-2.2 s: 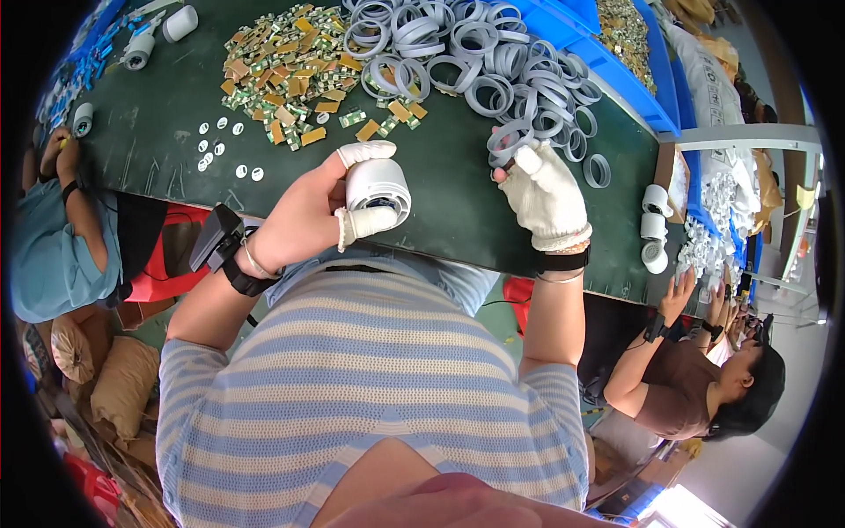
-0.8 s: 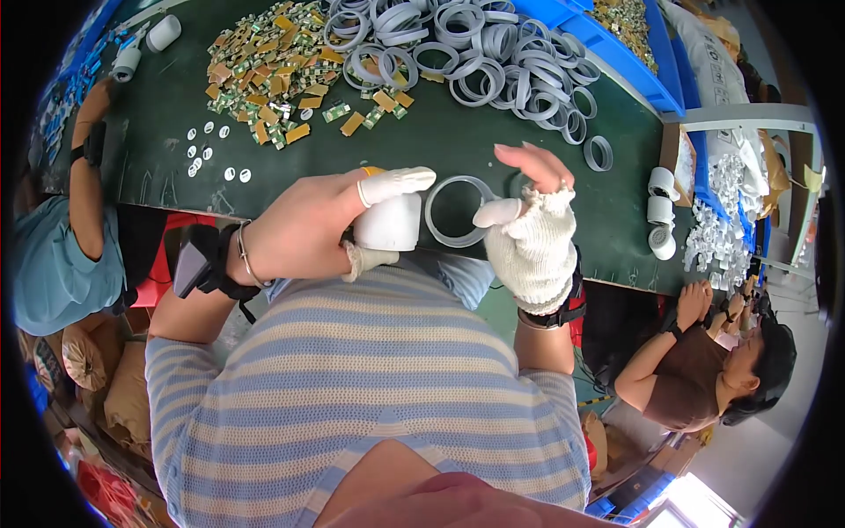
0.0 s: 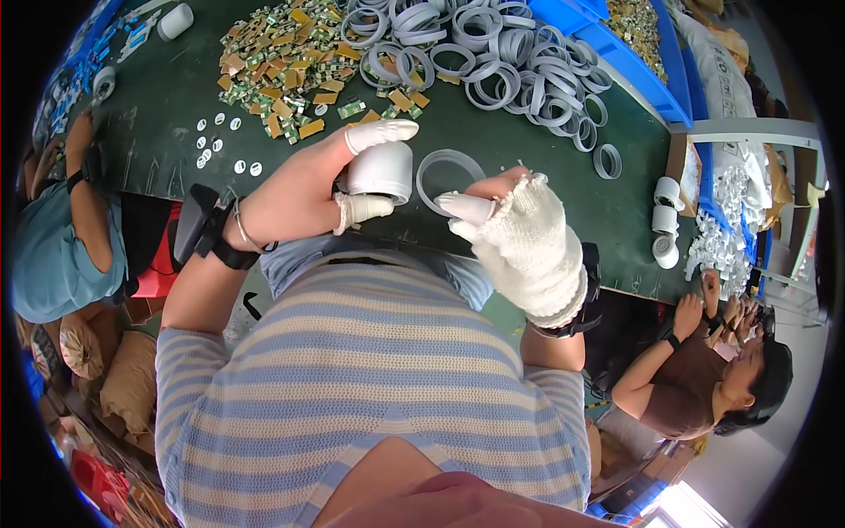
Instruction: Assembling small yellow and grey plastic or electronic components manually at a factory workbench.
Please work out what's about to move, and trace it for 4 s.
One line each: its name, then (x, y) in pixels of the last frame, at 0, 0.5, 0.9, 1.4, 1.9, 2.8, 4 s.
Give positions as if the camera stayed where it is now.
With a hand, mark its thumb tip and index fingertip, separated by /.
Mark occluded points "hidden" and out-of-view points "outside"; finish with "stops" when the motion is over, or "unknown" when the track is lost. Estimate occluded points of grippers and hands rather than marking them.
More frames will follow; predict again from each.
white cylindrical plastic housing: (380, 173) (384, 233) (386, 195) (374, 163) (403, 162) (401, 171) (460, 169)
grey plastic ring: (450, 182) (433, 232) (444, 179) (427, 206) (417, 191) (411, 195) (471, 156)
left hand: (389, 220)/(416, 144) (377, 255)/(414, 186) (364, 224)/(403, 183) (381, 201)/(395, 127) (389, 219)/(398, 117) (410, 247)/(397, 122) (348, 105)/(361, 90)
right hand: (469, 233)/(448, 215) (449, 258)/(446, 243) (452, 234)/(433, 208) (453, 243)/(438, 232) (438, 218)/(451, 185) (432, 220)/(445, 192) (441, 202)/(449, 180)

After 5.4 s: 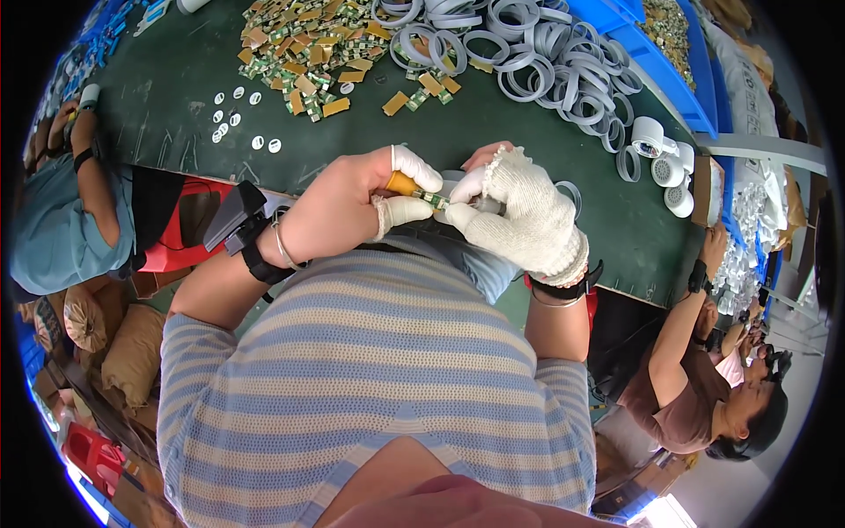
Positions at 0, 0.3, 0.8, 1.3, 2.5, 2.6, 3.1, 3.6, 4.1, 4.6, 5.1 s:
white cylindrical plastic housing: (478, 198) (477, 198) (464, 193) hidden outside stops
white cylindrical plastic housing: hidden hidden hidden hidden (507, 160) (472, 165) (431, 189) (410, 179) (420, 203) (412, 171) (423, 135)
grey plastic ring: (565, 199) (565, 199) (565, 199) (565, 199) (565, 199) (565, 199) (540, 186) (463, 164) (475, 191) (463, 176) (461, 189)
small green and yellow circuit board: (433, 199) (432, 209) (425, 200) (408, 188) hidden hidden hidden hidden hidden hidden hidden
left hand: (421, 213)/(431, 190) (421, 221)/(434, 197) (412, 214)/(419, 193) (389, 200)/(396, 179) (464, 214)/(466, 115) (464, 206)/(472, 105) (427, 225)/(466, 168) (381, 208)/(412, 178) (394, 224)/(454, 193) (382, 200)/(435, 158) (404, 163)/(419, 91)
right hand: (459, 208)/(464, 202) (458, 223)/(456, 209) (443, 212)/(450, 197) (415, 208)/(425, 186) (492, 202)/(549, 153) (476, 219)/(515, 160) (527, 223)/(530, 209) (489, 232)/(523, 161) (519, 147)/(489, 139) (464, 223)/(471, 199) (492, 230)/(489, 207)

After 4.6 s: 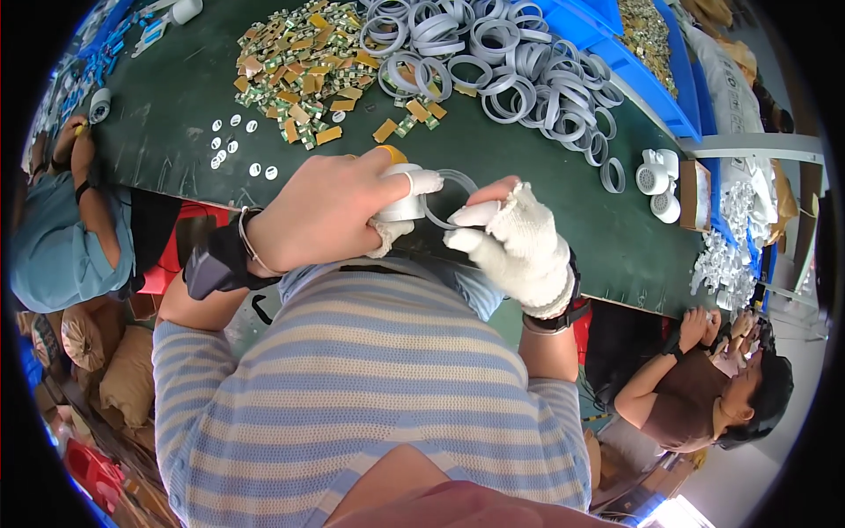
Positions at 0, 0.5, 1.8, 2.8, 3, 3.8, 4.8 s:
white cylindrical plastic housing: (403, 195) (413, 162) (419, 182) (477, 195) (479, 193) (473, 221) (453, 219)
grey plastic ring: (450, 199) (448, 212) (429, 213) (483, 191) (484, 184) hidden (443, 210)
small green and yellow circuit board: hidden hidden hidden hidden (387, 132) (430, 212) (425, 230)
left hand: (375, 224)/(424, 182) (394, 189)/(407, 120) (417, 255)/(406, 134) (375, 137)/(372, 120) (388, 140)/(385, 128) (412, 215)/(420, 193) (412, 246)/(416, 233)
right hand: (453, 243)/(459, 221) (477, 249)/(474, 227) (458, 230)/(461, 197) (475, 163)/(495, 148) (454, 221)/(465, 205) (449, 226)/(450, 222) (441, 246)/(444, 236)

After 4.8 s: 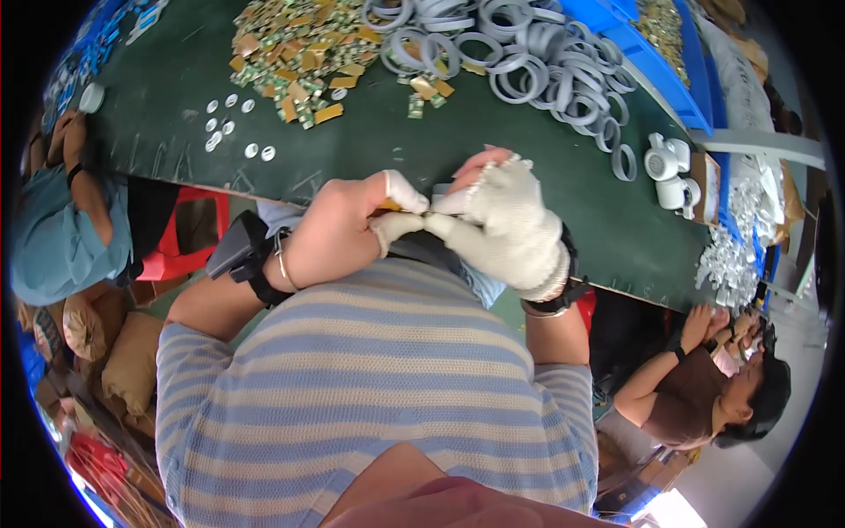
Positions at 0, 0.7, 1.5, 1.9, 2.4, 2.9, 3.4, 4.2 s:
white cylindrical plastic housing: (456, 201) (292, 139) (90, 100) stops
white cylindrical plastic housing: hidden (672, 148) (368, 138) (372, 173) (378, 220) (378, 141) (406, 155) (428, 199)
grey plastic ring: hidden hidden (480, 56) (462, 154) (441, 207) (435, 176) (416, 188) (434, 196)
left hand: (412, 230)/(416, 216) (185, 87)/(159, 54) (356, 126)/(371, 86) (382, 220)/(404, 140) (384, 250)/(420, 184) (363, 160)/(402, 126) (407, 231)/(407, 112) (431, 247)/(457, 176)
right hand: (442, 229)/(445, 219) (654, 152)/(671, 144) (481, 73)/(472, 65) (484, 198)/(473, 192) (456, 240)/(462, 208) (476, 198)/(464, 176) (450, 210)/(446, 184) (407, 212)/(425, 153)

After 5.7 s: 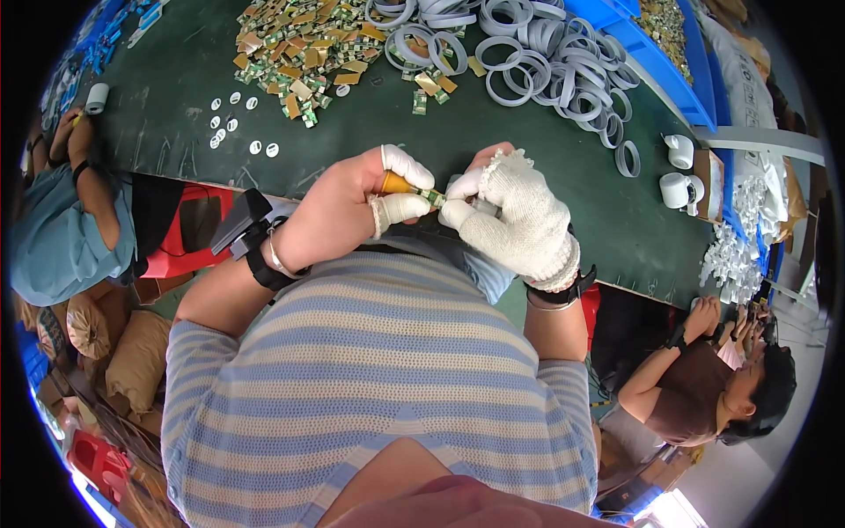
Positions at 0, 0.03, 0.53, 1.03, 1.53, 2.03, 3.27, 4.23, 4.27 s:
white cylindrical plastic housing: (475, 198) (475, 198) (460, 192) (444, 194) (356, 178) (93, 102) stops
white cylindrical plastic housing: hidden hidden hidden (674, 178) (674, 178) (660, 167) (382, 146) (440, 134) (443, 134)
grey plastic ring: (458, 182) (458, 181) (449, 178) (442, 184) (354, 159) hidden hidden hidden hidden
grey plastic ring: hidden hidden hidden hidden hidden hidden (561, 109) (464, 199) (459, 191)
small green and yellow circuit board: (433, 198) (433, 200) (429, 195) (429, 212) (282, 145) hidden hidden hidden hidden
left hand: (417, 211)/(423, 184) (418, 211)/(424, 186) (416, 210)/(418, 187) (414, 223)/(415, 207) (256, 158)/(253, 130) (233, 92)/(229, 52) (377, 158)/(373, 92) (396, 138)/(428, 109) (390, 132)/(432, 109)
right hand: (456, 212)/(458, 208) (457, 211)/(459, 207) (452, 209)/(453, 199) (445, 219)/(454, 209) (539, 161)/(557, 131) (647, 168)/(661, 156) (532, 126)/(558, 108) (491, 228)/(481, 204) (498, 230)/(475, 206)

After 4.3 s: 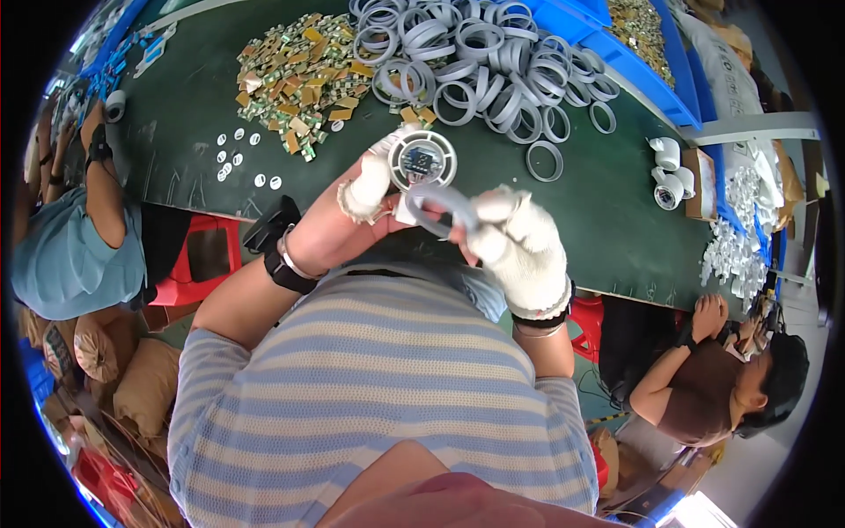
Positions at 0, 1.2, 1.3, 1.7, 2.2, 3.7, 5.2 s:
white cylindrical plastic housing: (422, 161) (423, 186) (422, 186) (416, 181) (409, 173) (483, 211) (463, 216)
grey plastic ring: (440, 211) (428, 222) (428, 224) (428, 222) (419, 202) (489, 203) hidden
left hand: (375, 163)/(415, 139) (420, 261)/(411, 140) (421, 263)/(411, 142) (420, 251)/(401, 135) (419, 245)/(392, 127) (385, 178)/(406, 160) (412, 227)/(421, 202)
right hand: (475, 243)/(457, 224) (449, 239)/(452, 206) (448, 241)/(451, 208) (450, 254)/(464, 216) (442, 229)/(454, 201) (471, 178)/(494, 174) (445, 224)/(450, 215)

